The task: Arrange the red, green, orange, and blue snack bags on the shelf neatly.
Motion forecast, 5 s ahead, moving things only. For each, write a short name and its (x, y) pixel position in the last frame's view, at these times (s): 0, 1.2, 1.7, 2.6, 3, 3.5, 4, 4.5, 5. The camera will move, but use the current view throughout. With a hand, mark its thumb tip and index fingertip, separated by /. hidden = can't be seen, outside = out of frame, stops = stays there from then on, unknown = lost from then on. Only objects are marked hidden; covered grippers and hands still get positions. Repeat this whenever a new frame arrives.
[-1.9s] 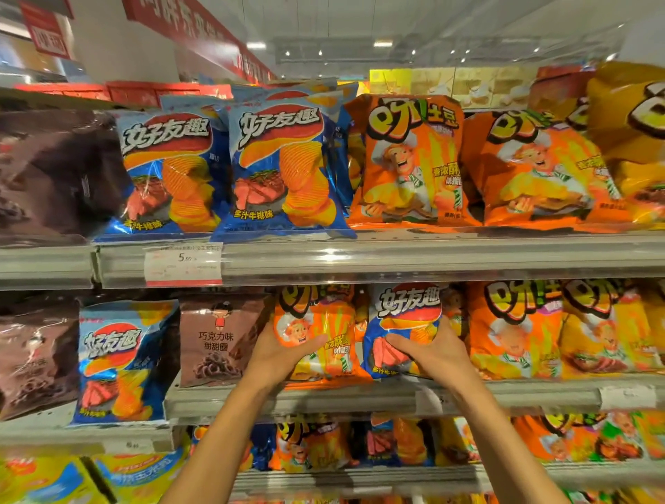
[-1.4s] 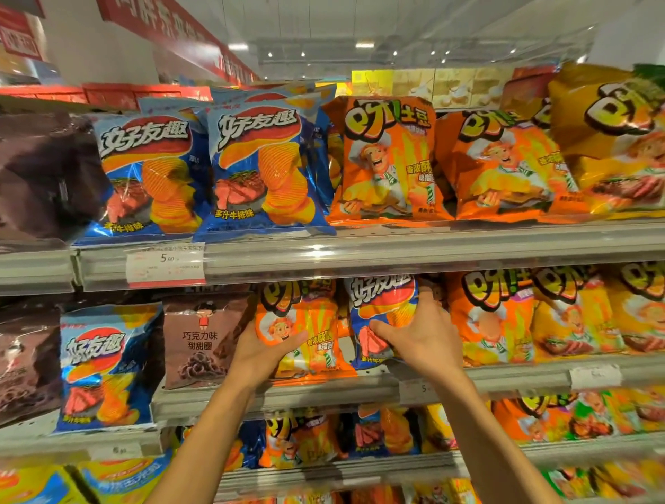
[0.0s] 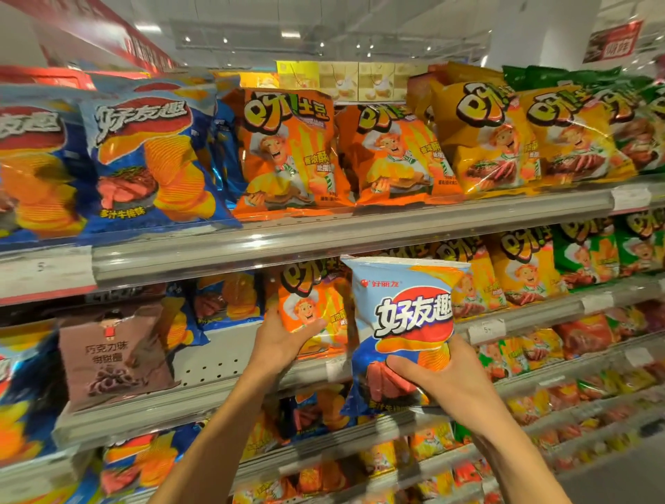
orange potato snack bag: (312, 309) (329, 305) stops
blue chip bag: (405, 330) (222, 326) (205, 327) (132, 330) stops
blue chip bag: (23, 393) (23, 393) (23, 393) (13, 394) (25, 390) outside (118, 343) (147, 343) (171, 343)
brown chocolate ring snack bag: (114, 353) (114, 353) (114, 353) (116, 351) (118, 351) (119, 341) (208, 346) (224, 348) (99, 375)
left hand: (326, 320)/(304, 301) (180, 413)/(178, 397) (173, 411)/(173, 390) outside outside outside (75, 351)/(80, 345) (121, 366)/(110, 365) (54, 410)/(54, 379)
right hand: (388, 365)/(402, 336) (217, 350)/(242, 315) (205, 345)/(242, 318) (85, 382)/(139, 332) (88, 378)/(132, 342) (86, 355)/(138, 323) (163, 373)/(231, 338) (188, 373)/(239, 341) (48, 410)/(126, 359)

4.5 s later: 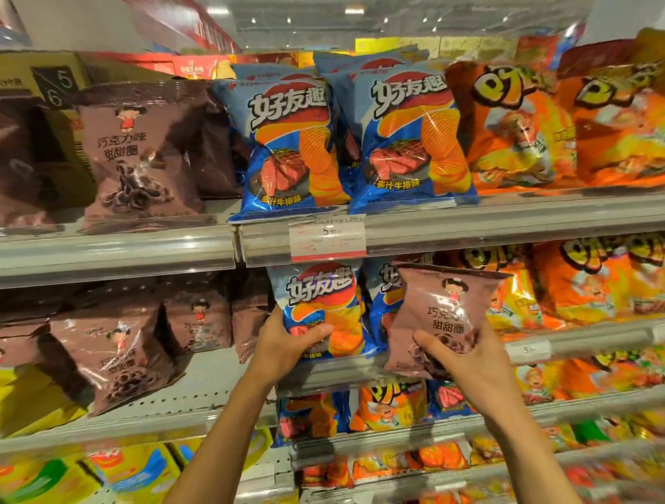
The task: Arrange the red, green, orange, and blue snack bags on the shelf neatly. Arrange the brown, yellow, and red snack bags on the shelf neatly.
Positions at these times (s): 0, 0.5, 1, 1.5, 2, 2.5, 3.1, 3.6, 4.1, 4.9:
brown chocolate ring snack bag: (442, 320) (377, 330) (231, 348) (241, 355) (244, 350) (266, 349) stops
yellow snack bag: (31, 403) (31, 403) (31, 403) (31, 403) (31, 403) (31, 403) (12, 394) (4, 390) outside outside
left hand: (328, 328)/(312, 325) (287, 359)/(268, 332) (157, 427)/(156, 412) (151, 418)/(150, 412) (141, 424)/(143, 410) outside outside outside outside outside
right hand: (416, 340)/(444, 315) (333, 358)/(368, 321) (181, 379)/(219, 337) (198, 377)/(233, 363) (201, 383)/(240, 358) outside/(40, 394) outside/(2, 384) outside/(12, 374) outside/(32, 378) outside/(26, 414)

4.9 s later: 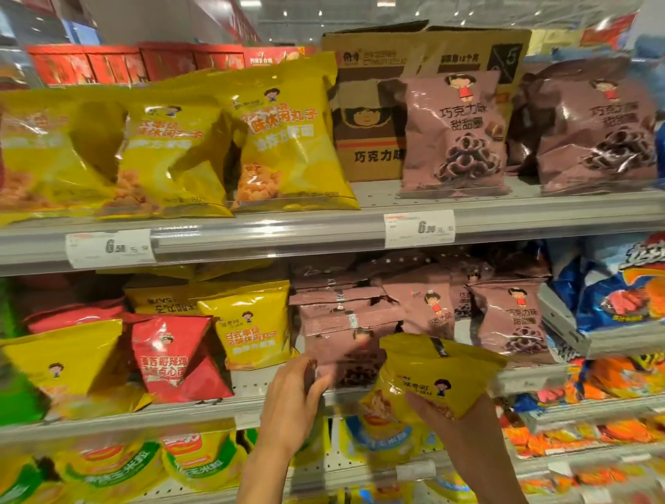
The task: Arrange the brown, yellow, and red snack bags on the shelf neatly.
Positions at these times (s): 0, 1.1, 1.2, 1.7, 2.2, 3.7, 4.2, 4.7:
yellow snack bag: (434, 376) (278, 347) (277, 347) (275, 355) (302, 357) stops
yellow snack bag: (75, 371) (75, 371) (75, 371) (75, 371) (75, 371) (71, 353) (168, 340) (166, 341)
red noodle snack bag: (177, 358) (177, 358) (177, 358) (177, 358) (177, 358) (151, 380) (153, 387) (154, 394)
left hand: (333, 373)/(326, 357) (191, 409)/(186, 412) (192, 410)/(189, 410) (180, 402)/(178, 404) (40, 399)/(20, 399) (92, 384)/(72, 362) (175, 358)/(170, 345) (119, 381)/(124, 365)
right hand: (409, 405)/(425, 361) (245, 368)/(258, 345) (243, 369)/(259, 344) (242, 378)/(274, 351) (185, 397)/(207, 383) (97, 402)/(159, 364) unknown

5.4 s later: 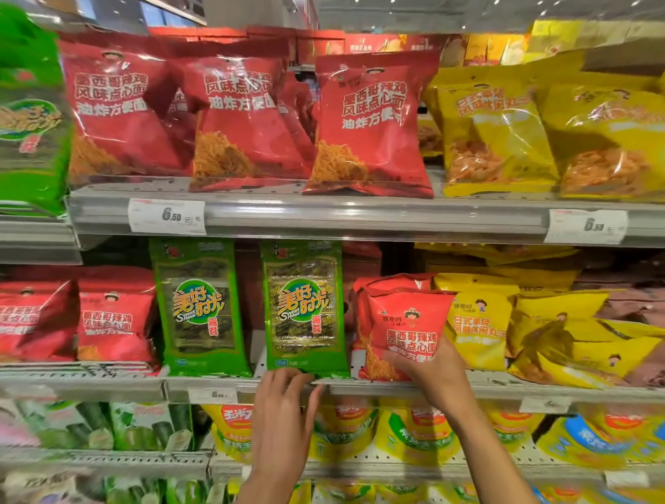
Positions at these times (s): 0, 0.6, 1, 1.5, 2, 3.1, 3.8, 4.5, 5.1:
green seaweed pack: (304, 309) (304, 309) (304, 309) (304, 309) (298, 308) (208, 380) (176, 393) (126, 312) (138, 304)
red noodle snack bag: (116, 322) (116, 322) (116, 322) (116, 322) (116, 322) (130, 313) (84, 333) outside outside
left hand: (320, 388)/(312, 384) (323, 382)/(314, 388) (288, 390)/(287, 391) (195, 372)/(196, 369) (158, 371)/(158, 368) (119, 350)/(123, 330) (65, 362)/(77, 341) outside outside
right hand: (379, 359)/(399, 330) (383, 364)/(400, 335) (413, 356)/(465, 342) (313, 352)/(347, 329) (298, 332)/(305, 320) (192, 419)/(216, 403) (158, 429)/(179, 416) (89, 309)/(166, 296) (117, 331)/(172, 306)

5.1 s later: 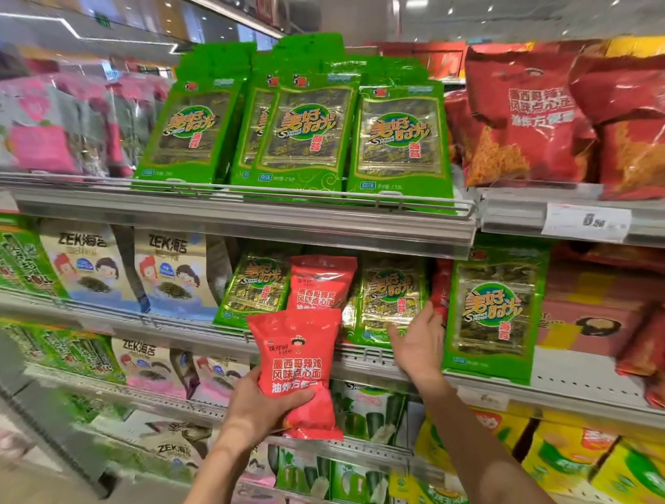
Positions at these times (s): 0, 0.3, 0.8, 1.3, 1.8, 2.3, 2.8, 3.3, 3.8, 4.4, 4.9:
red noodle snack bag: (296, 372) (346, 360) (542, 342) (585, 331) (592, 338) stops
green seaweed pack: (495, 309) (495, 309) (495, 309) (495, 309) (495, 309) (495, 309) (489, 306) (453, 339) (426, 346) (397, 320) (327, 290)
red noodle snack bag: (320, 285) (320, 285) (320, 285) (320, 285) (320, 285) (320, 285) (320, 285) (319, 297) (327, 296) (300, 289) (222, 330)
left hand: (314, 402)/(292, 376) (364, 393)/(339, 367) (586, 383)/(529, 344) (626, 362)/(571, 334) (619, 374)/(585, 354) (509, 379)/(507, 372) (377, 368)/(372, 365) (321, 311)/(290, 295) (337, 325)/(318, 299) (315, 300)/(298, 285) (238, 347)/(221, 334)
right hand: (387, 322)/(430, 305) (396, 348)/(429, 312) (605, 403)/(604, 422) (654, 402)/(633, 419) (654, 403)/(641, 427) (510, 342)/(518, 326) (480, 324)/(487, 310) (446, 362)/(449, 347) (421, 365)/(420, 367) (390, 328)/(405, 320) (323, 283)/(359, 284)

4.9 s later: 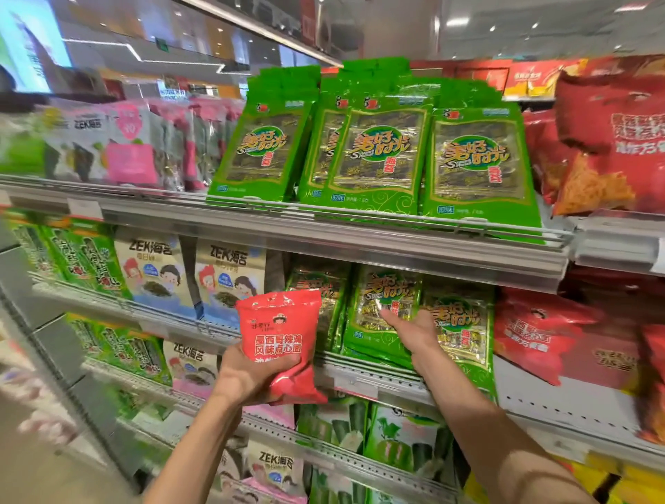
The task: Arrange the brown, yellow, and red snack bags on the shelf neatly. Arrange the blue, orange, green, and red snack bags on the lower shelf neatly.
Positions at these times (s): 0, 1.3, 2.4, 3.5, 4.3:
red noodle snack bag: (281, 346) (500, 351) (610, 371) hidden hidden
left hand: (296, 365)/(280, 350) (530, 386)/(501, 353) (631, 405)/(559, 376) unknown
right hand: (378, 304)/(413, 306) (562, 417)/(579, 446) outside unknown

